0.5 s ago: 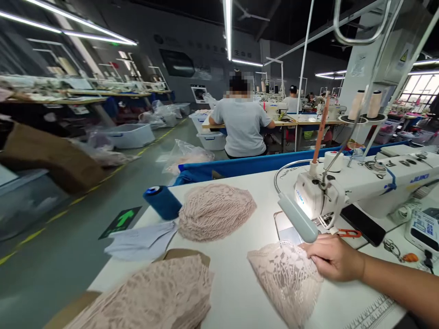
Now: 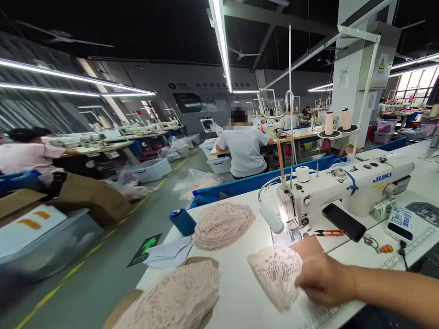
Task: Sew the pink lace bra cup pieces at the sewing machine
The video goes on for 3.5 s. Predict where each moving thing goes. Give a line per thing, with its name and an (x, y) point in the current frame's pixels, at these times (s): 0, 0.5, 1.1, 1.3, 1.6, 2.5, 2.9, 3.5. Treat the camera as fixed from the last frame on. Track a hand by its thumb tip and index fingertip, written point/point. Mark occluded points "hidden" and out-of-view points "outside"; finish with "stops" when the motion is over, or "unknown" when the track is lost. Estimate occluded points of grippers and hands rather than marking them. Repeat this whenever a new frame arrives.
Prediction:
right hand: (302, 294)/(297, 296) (340, 302)/(324, 319) (369, 197)/(362, 197) (357, 172)/(352, 172) (343, 169)/(336, 168) (328, 177)/(331, 179) (339, 167)/(345, 169) (337, 173)/(344, 173)

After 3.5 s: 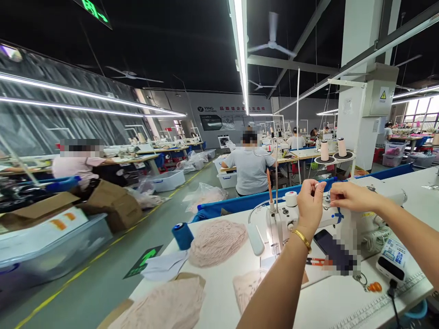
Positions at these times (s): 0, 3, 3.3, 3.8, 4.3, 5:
bobbin with pale thread: hidden hidden (303, 316) outside outside outside
left hand: (322, 181)/(319, 188) (323, 271)/(317, 289) (299, 320)/(304, 324) outside outside/(292, 313) outside
right hand: (325, 201)/(333, 201) (326, 286)/(320, 267) (302, 326)/(301, 318) outside outside outside

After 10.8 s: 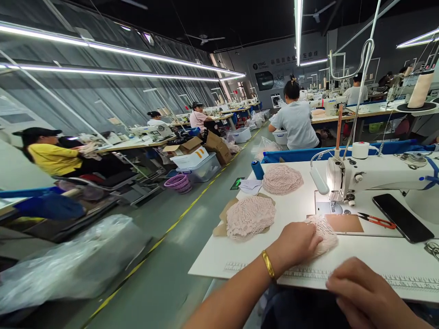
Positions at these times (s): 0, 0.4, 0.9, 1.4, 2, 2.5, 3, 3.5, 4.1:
pink lace bra cup piece: (321, 235) (330, 248) (338, 233) (338, 227) (338, 223) (338, 221) (338, 222) (341, 221) (345, 220)
orange thread snips: (377, 221) (377, 221) (377, 221) (377, 221) (377, 221) (377, 221) (377, 221) (371, 217) (365, 213)
left hand: (318, 237)/(311, 238) (319, 234)/(317, 236) (328, 223)/(327, 221) (331, 225)/(328, 222) (329, 222)/(332, 222) (329, 218)/(330, 218) (330, 219)/(330, 219) (330, 220)/(334, 222) (330, 220)/(331, 226)
right hand: (339, 285)/(323, 271) (340, 236)/(334, 232) (344, 223)/(336, 221) (349, 227)/(335, 228) (351, 220)/(336, 220) (349, 215)/(336, 215) (349, 214)/(336, 215) (354, 214)/(348, 220) (368, 217)/(368, 222)

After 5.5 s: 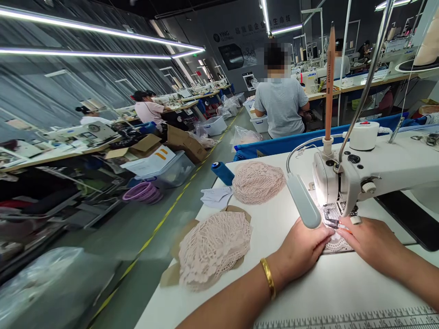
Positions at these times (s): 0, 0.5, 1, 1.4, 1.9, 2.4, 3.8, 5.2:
pink lace bra cup piece: (336, 239) (336, 238) (337, 235) (337, 233) (336, 230) (335, 228) (336, 226) (332, 218)
orange thread snips: (340, 225) (337, 224) (344, 220) (345, 223) (367, 212) (376, 215) stops
left hand: (329, 237)/(336, 235) (331, 238)/(334, 238) (327, 233)/(331, 231) (328, 229)/(326, 237) outside (333, 254)/(330, 246) (328, 248)/(330, 250) (324, 229)/(325, 232)
right hand: (345, 226)/(345, 234) (344, 226)/(347, 235) (345, 223)/(352, 233) (346, 224)/(348, 229) (365, 209)/(365, 204) (343, 252)/(334, 243) (345, 250)/(336, 250) (344, 229)/(333, 227)

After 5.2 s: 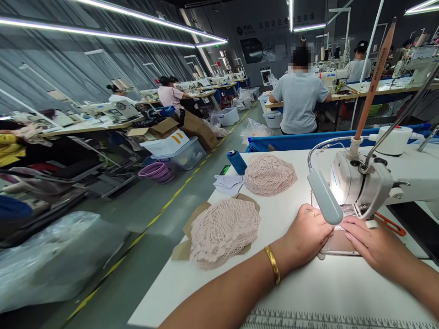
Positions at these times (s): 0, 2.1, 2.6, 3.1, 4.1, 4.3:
pink lace bra cup piece: (339, 220) (340, 245) (344, 238) (343, 228) stops
left hand: (332, 230)/(332, 233) (335, 239)/(335, 233) (339, 253)/(336, 246) (333, 246)/(337, 246) stops
right hand: (353, 233)/(340, 229) (360, 236)/(343, 234) (360, 243)/(342, 244) (359, 239)/(340, 234) (350, 226)/(344, 234) (355, 222)/(350, 231)

